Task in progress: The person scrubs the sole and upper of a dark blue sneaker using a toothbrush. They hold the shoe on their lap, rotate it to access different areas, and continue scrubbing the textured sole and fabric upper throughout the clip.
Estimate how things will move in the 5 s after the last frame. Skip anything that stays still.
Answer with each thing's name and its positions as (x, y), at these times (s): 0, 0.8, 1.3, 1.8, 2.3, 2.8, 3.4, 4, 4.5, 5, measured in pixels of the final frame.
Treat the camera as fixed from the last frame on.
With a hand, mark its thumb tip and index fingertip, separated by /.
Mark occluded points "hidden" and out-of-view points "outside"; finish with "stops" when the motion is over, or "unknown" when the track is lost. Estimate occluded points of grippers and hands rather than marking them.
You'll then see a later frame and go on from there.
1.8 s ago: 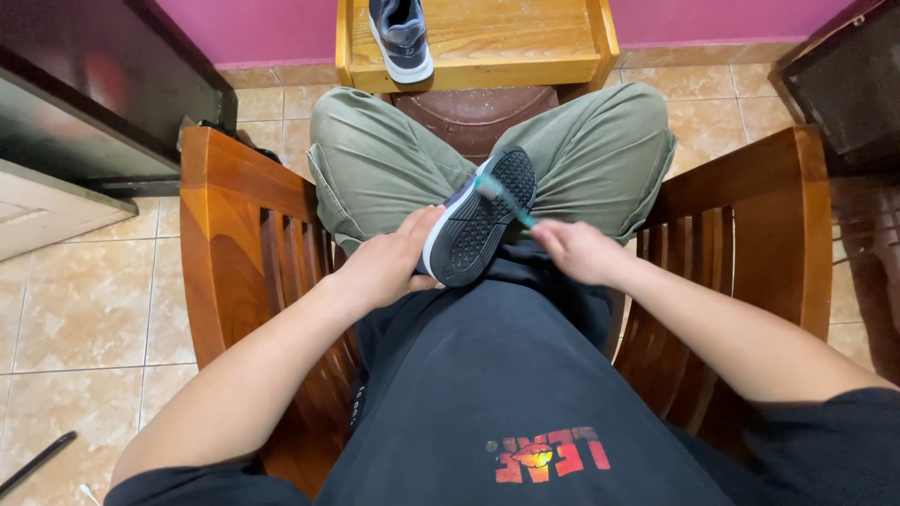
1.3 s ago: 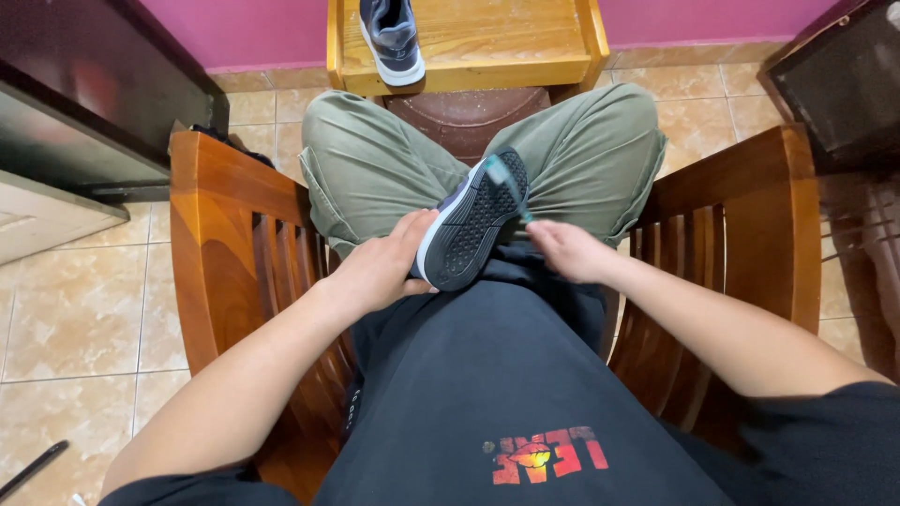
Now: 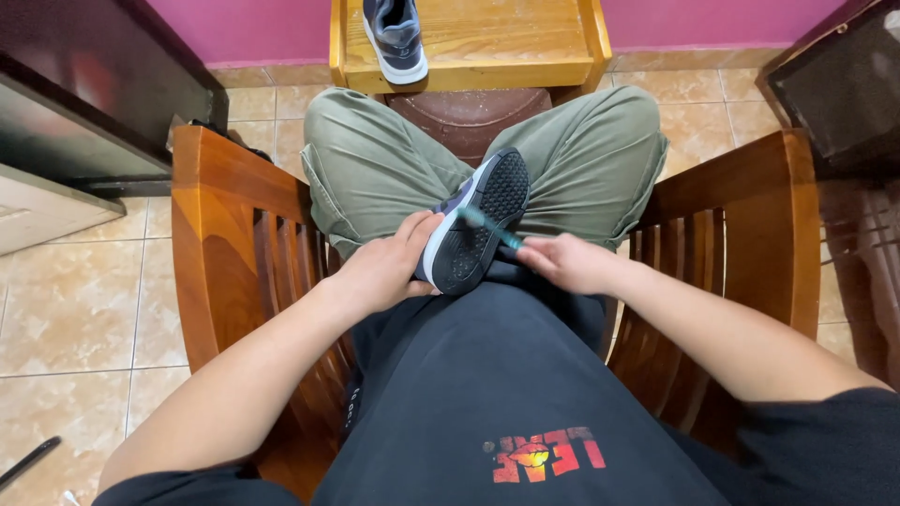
teal toothbrush: (506, 238) (498, 239) (503, 241) (516, 217) (494, 245) (499, 238) (537, 192) (536, 187) (532, 186) (530, 194)
left hand: (433, 293)/(440, 219) (433, 295)/(442, 218) (434, 294)/(441, 218) (433, 292)/(440, 218) (434, 294)/(443, 220) (434, 295)/(443, 220) (434, 295)/(444, 218) (457, 301)/(442, 217) (458, 290)/(442, 216) (458, 291)/(452, 216)
right hand: (521, 256)/(531, 269) (519, 258)/(529, 274) (521, 251)/(534, 264) (531, 234)/(538, 248) (511, 264)/(522, 279) (515, 254)/(525, 269) (551, 210)/(549, 232) (551, 208)/(554, 224) (552, 210)/(555, 230) (543, 215)/(547, 231)

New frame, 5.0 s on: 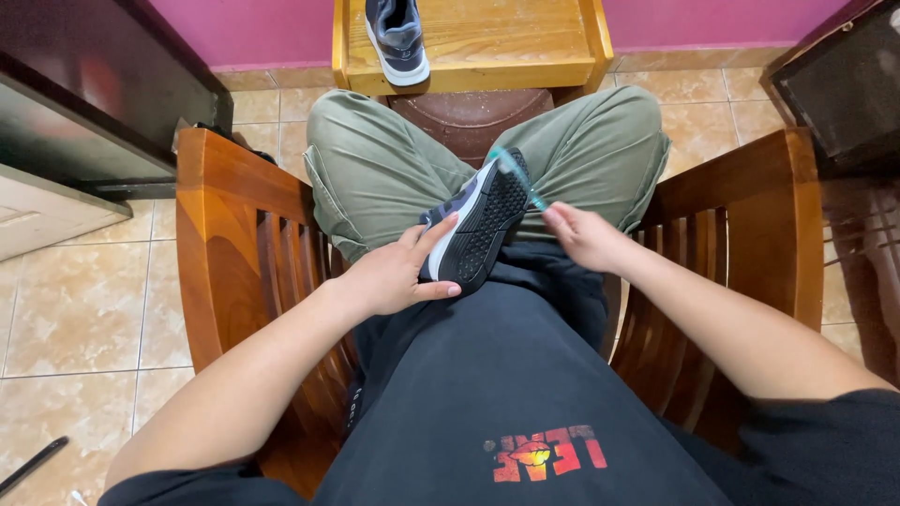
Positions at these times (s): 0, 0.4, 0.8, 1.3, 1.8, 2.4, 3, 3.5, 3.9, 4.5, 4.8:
teal toothbrush: (532, 194) (524, 198) (528, 192) (518, 211) (500, 239) (506, 237) (515, 210) (505, 235) (512, 215) stops
right hand: (544, 215)/(548, 231) (542, 218)/(549, 233) (546, 215)/(553, 231) (535, 233)/(542, 250) (521, 257)/(528, 271) (526, 247)/(540, 260) (532, 230)/(548, 249) (525, 249)/(537, 264) (533, 234)/(549, 252) stops

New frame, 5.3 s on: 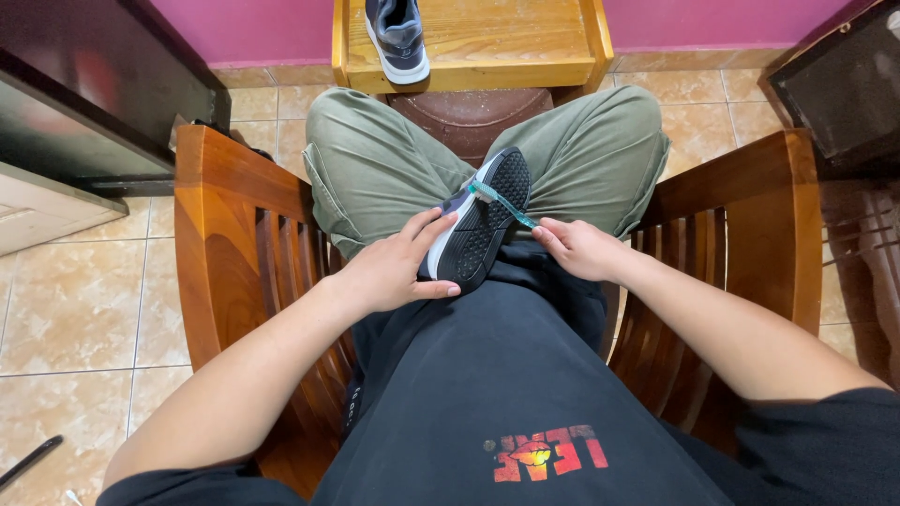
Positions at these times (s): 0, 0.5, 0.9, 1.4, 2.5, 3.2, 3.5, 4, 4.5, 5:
dark blue sneaker with white midsole: (477, 221) (477, 221) (477, 222) (477, 221) (481, 223) (495, 222) (483, 222) (490, 222) (485, 227) (485, 227)
teal toothbrush: (513, 211) (513, 211) (505, 234) (515, 210) (525, 198) (516, 213) (523, 194) (513, 207) (525, 197) (524, 201)
left hand: (457, 293)/(453, 217) (457, 294)/(454, 217) (456, 293)/(450, 218) (457, 292)/(451, 217) (459, 289)/(450, 217) (473, 295)/(463, 208) (468, 289)/(460, 195) (468, 282)/(459, 202) (462, 293)/(461, 213) (460, 284)/(458, 213)

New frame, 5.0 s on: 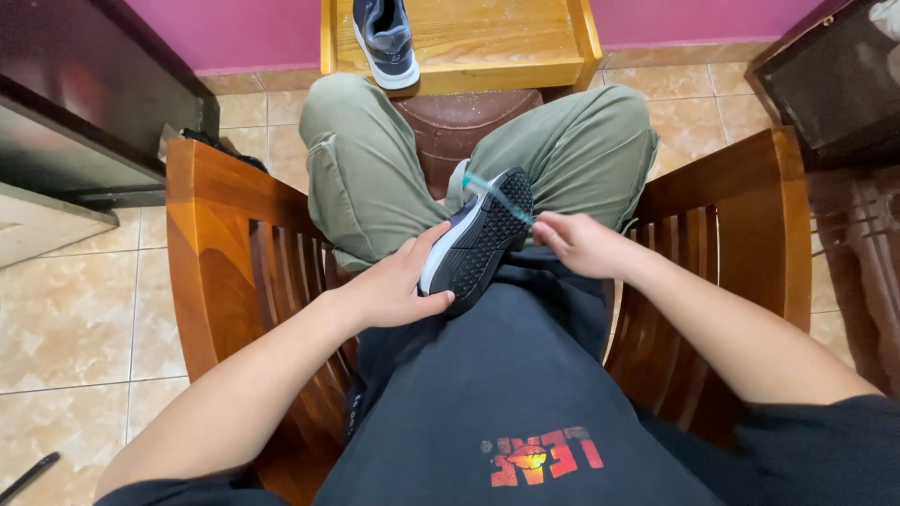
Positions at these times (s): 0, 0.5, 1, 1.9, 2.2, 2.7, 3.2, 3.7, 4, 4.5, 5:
dark blue sneaker with white midsole: (475, 239) (464, 241) (461, 232) (458, 227) (456, 225) (458, 227) (456, 218) (456, 219) (456, 220) stops
teal toothbrush: (515, 209) (513, 215) (516, 200) (491, 222) (484, 229) (502, 210) (505, 203) (498, 208) (519, 196) (485, 220) (514, 201)
left hand: (452, 297)/(448, 225) (446, 295)/(439, 225) (442, 285)/(434, 216) (437, 275)/(425, 214) (437, 274)/(423, 214) (438, 273)/(423, 214) (431, 235)/(422, 202) (428, 242)/(422, 208) (432, 249)/(421, 210) stops
right hand: (535, 224)/(537, 241) (536, 239)/(538, 244) (532, 230)/(530, 231) (509, 248)/(525, 253) (510, 256)/(517, 258) (523, 233)/(538, 241) (524, 222)/(536, 231) (514, 234)/(527, 245) (532, 217)/(547, 229) (509, 241)/(518, 250) (525, 222)/(539, 231)

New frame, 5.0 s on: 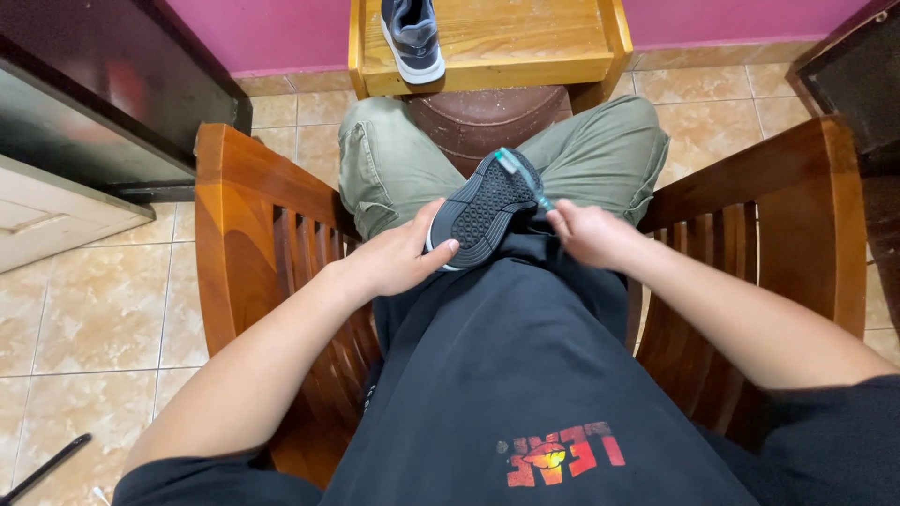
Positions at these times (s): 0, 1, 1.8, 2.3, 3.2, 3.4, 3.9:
dark blue sneaker with white midsole: (484, 211) (482, 212) (456, 136) (478, 135) (490, 146) (471, 153) (486, 133)
teal toothbrush: (537, 194) (518, 198) (515, 176) (563, 129) (514, 171) (496, 206) (536, 140)
left hand: (453, 242)/(441, 202) (456, 248)/(444, 203) (430, 241)/(442, 195) (425, 247)/(456, 236) (422, 272)/(455, 243) (421, 267)/(448, 243) (427, 250)/(461, 241)
right hand: (548, 215)/(563, 225) (536, 221)/(550, 233) (556, 201)/(537, 179) (600, 167)/(584, 141) (557, 198)/(538, 173) (538, 219)/(516, 198) (578, 194)/(564, 165)

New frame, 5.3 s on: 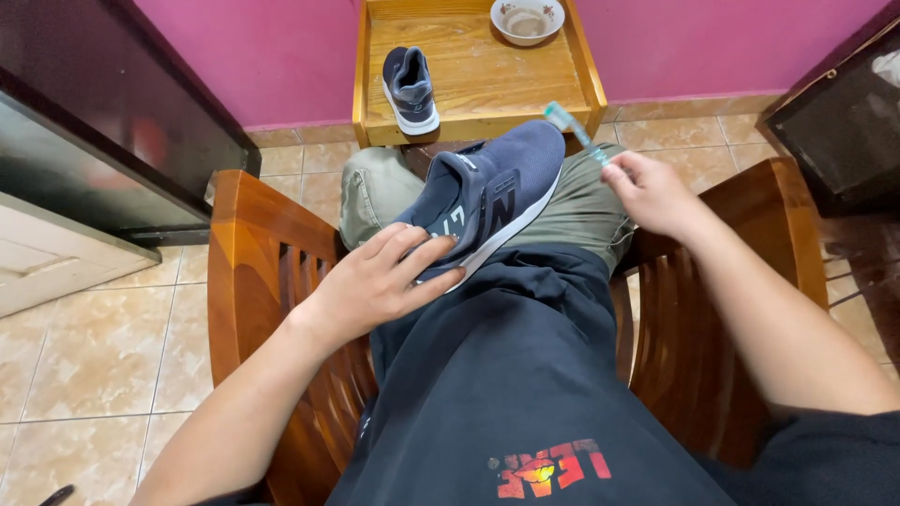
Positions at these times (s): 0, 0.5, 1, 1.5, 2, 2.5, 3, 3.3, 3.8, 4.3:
dark blue sneaker with white midsole: (485, 200) (515, 234) (532, 216) (529, 212) (532, 207) (496, 230) (468, 244) (469, 248) stops
teal toothbrush: (589, 145) (627, 130) (673, 124) (675, 123) (675, 135) (605, 167) (478, 276) (475, 284) (506, 242) (508, 243)
left hand: (433, 269)/(457, 270) (462, 353)/(457, 311) unknown
right hand: (606, 171)/(601, 174) (604, 177)/(585, 151) (611, 170)/(621, 143) (611, 168)/(620, 145) (620, 162)/(593, 154) (561, 182)/(579, 188) (505, 286)/(514, 296) (506, 292)/(493, 289) (522, 258)/(532, 273) (529, 255)/(539, 273)

